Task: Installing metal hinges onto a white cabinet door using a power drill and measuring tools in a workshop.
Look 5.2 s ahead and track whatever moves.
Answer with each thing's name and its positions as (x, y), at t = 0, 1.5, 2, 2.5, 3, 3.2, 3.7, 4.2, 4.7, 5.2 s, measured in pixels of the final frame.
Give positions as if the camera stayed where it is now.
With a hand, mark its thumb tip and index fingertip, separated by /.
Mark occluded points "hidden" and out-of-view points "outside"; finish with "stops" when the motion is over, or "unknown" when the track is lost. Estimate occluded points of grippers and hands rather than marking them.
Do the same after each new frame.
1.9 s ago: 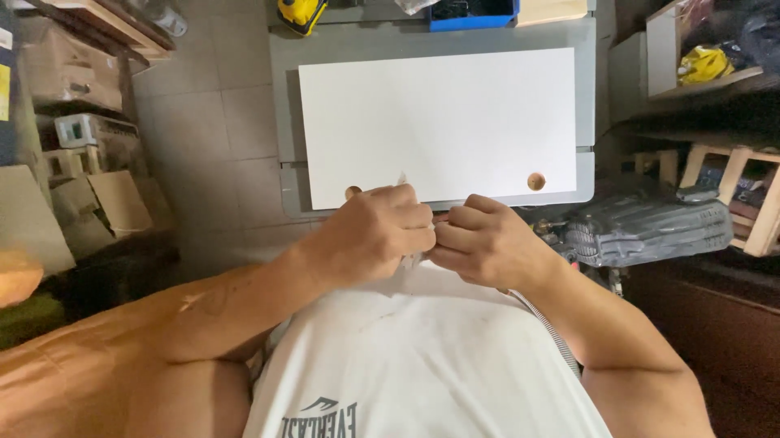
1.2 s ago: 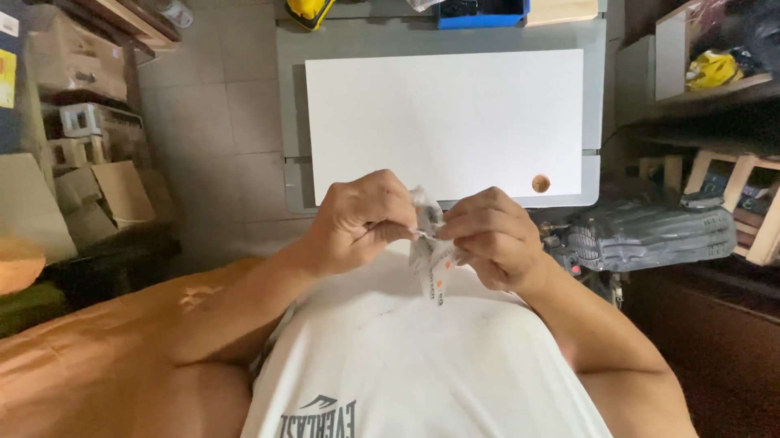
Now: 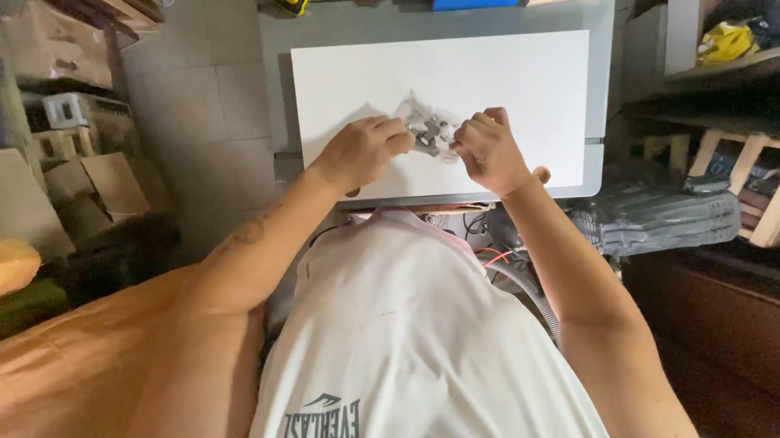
printed plastic hinge bag: (429, 129) (425, 117) (416, 120) (418, 123) (386, 117) (360, 116) (311, 139) (290, 172) (713, 230) (575, 160)
clear plastic bag: outside outside outside outside outside outside outside (378, 16) (692, 202) (572, 155)
metal cabinet hinge: hidden (412, 122) (351, 113) (345, 120) stops
metal cabinet hinge: hidden hidden (416, 111) (409, 124) (468, 116) (465, 117) (460, 128) stops
left hand: (408, 146)/(401, 152) (400, 139)/(396, 138) (351, 132)/(340, 125) (398, 156)/(397, 139) (361, 137)/(362, 134) (337, 142)/(333, 139) (290, 172)/(286, 174) (284, 187)/(276, 167) (499, 217)/(502, 215) (495, 250)/(494, 252)
right hand: (444, 148)/(459, 148) (439, 149)/(453, 135) (421, 140)/(423, 127) (412, 148)/(415, 130) (466, 126)/(478, 116) (467, 131)/(473, 121) (416, 57)/(427, 32) (384, 152)/(414, 85) (689, 255)/(707, 264) (574, 192)/(604, 180)

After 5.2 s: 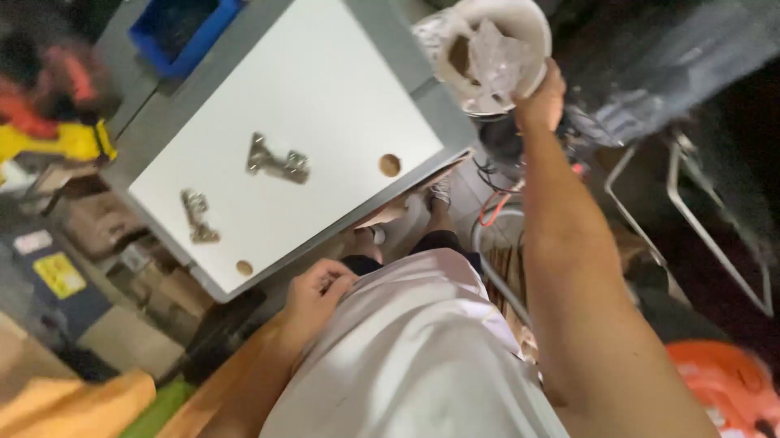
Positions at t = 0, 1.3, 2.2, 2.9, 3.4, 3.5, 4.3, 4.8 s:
metal cabinet hinge: (199, 217) (196, 215) (249, 275) (246, 285) stops
orange combination square: outside outside outside outside outside outside outside (141, 295)
right hand: (517, 98)/(546, 61) (217, 204)/(183, 209) (259, 288)/(264, 276) (254, 281)/(243, 273) (255, 284)/(239, 278) (257, 277)/(242, 272) (256, 289)/(235, 277) (264, 301)/(224, 277)

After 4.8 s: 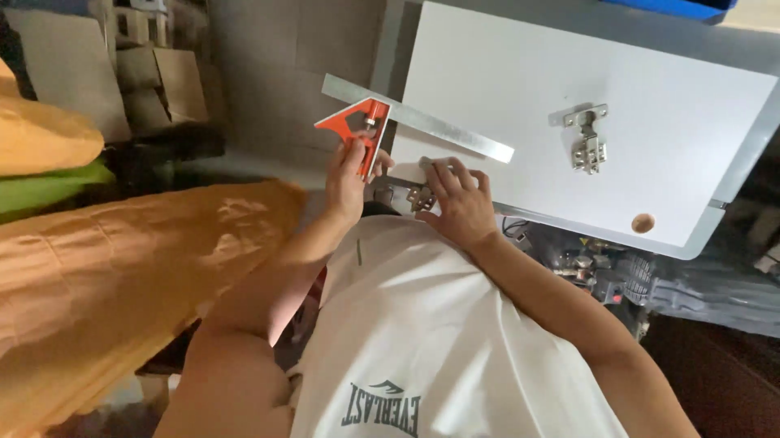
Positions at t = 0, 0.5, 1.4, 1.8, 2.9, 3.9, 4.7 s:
orange combination square: (372, 117) (378, 148) (382, 154) (381, 152) (394, 149) (423, 149) (423, 149)
left hand: (360, 138)/(375, 132) (385, 168)/(379, 179) (384, 179)/(377, 192) (387, 174)/(379, 190) (389, 201)/(397, 146) outside outside
right hand: (419, 216)/(427, 169) (422, 209)/(423, 174) (428, 202)/(427, 175) (421, 202)/(431, 161) (421, 203)/(432, 161) (433, 192)/(440, 167) (427, 191)/(434, 164)

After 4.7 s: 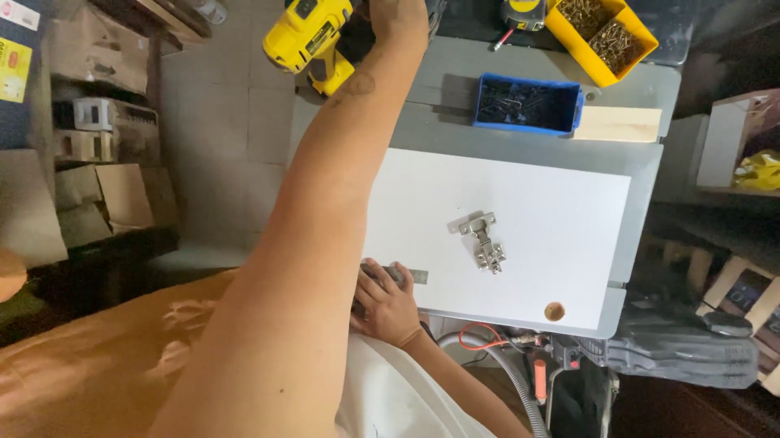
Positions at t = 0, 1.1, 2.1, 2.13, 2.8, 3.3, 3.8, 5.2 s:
orange combination square: (417, 276) (417, 276) (417, 276) (417, 276) (312, 265) (316, 265) (311, 267) (296, 270)
orange and black cordless drill: (433, 15) (518, 22) (417, 215) (419, 213) stops
left hand: (406, 39)/outside (527, 37)/(540, 6) (401, 222)/(407, 207) (402, 224)/(409, 203) (299, 277)/(299, 249) (312, 265)/(309, 249) (309, 255)/(306, 244) (300, 247)/(297, 236)

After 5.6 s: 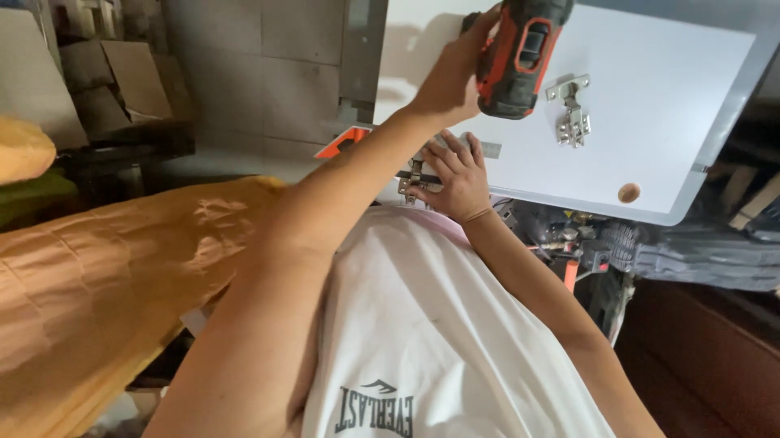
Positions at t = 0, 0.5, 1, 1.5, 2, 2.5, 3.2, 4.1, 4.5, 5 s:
orange and black cordless drill: (520, 55) (384, 137) (359, 190) (361, 187) (369, 186) (377, 184) (373, 183) (371, 182) (372, 184) (386, 184)
left hand: (512, 75)/(514, 15) (363, 139)/(369, 131) (342, 206)/(332, 206) (342, 215)/(332, 207) (352, 213)/(342, 204) (361, 208)/(348, 197) (354, 208)/(346, 194) (353, 209)/(344, 195) (356, 209)/(345, 195) (369, 203)/(350, 195)

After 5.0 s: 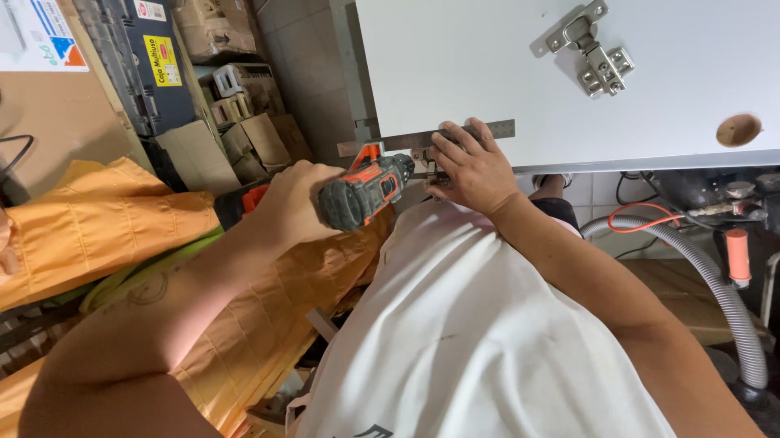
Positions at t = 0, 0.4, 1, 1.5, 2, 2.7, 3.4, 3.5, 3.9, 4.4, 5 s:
orange and black cordless drill: (364, 191) (363, 185) (363, 187) (362, 188) (362, 189) (354, 203) (329, 188) (328, 188) (339, 189) (377, 192) (383, 191)
left hand: (351, 212)/(332, 209) (351, 207)/(340, 201) (354, 208)/(341, 200) (347, 212)/(343, 201) (351, 214)/(345, 204) (345, 225)/(335, 218) (326, 205)/(309, 213) (323, 203)/(308, 212) (325, 216)/(318, 211) (354, 221)/(357, 201) (361, 219)/(360, 204)

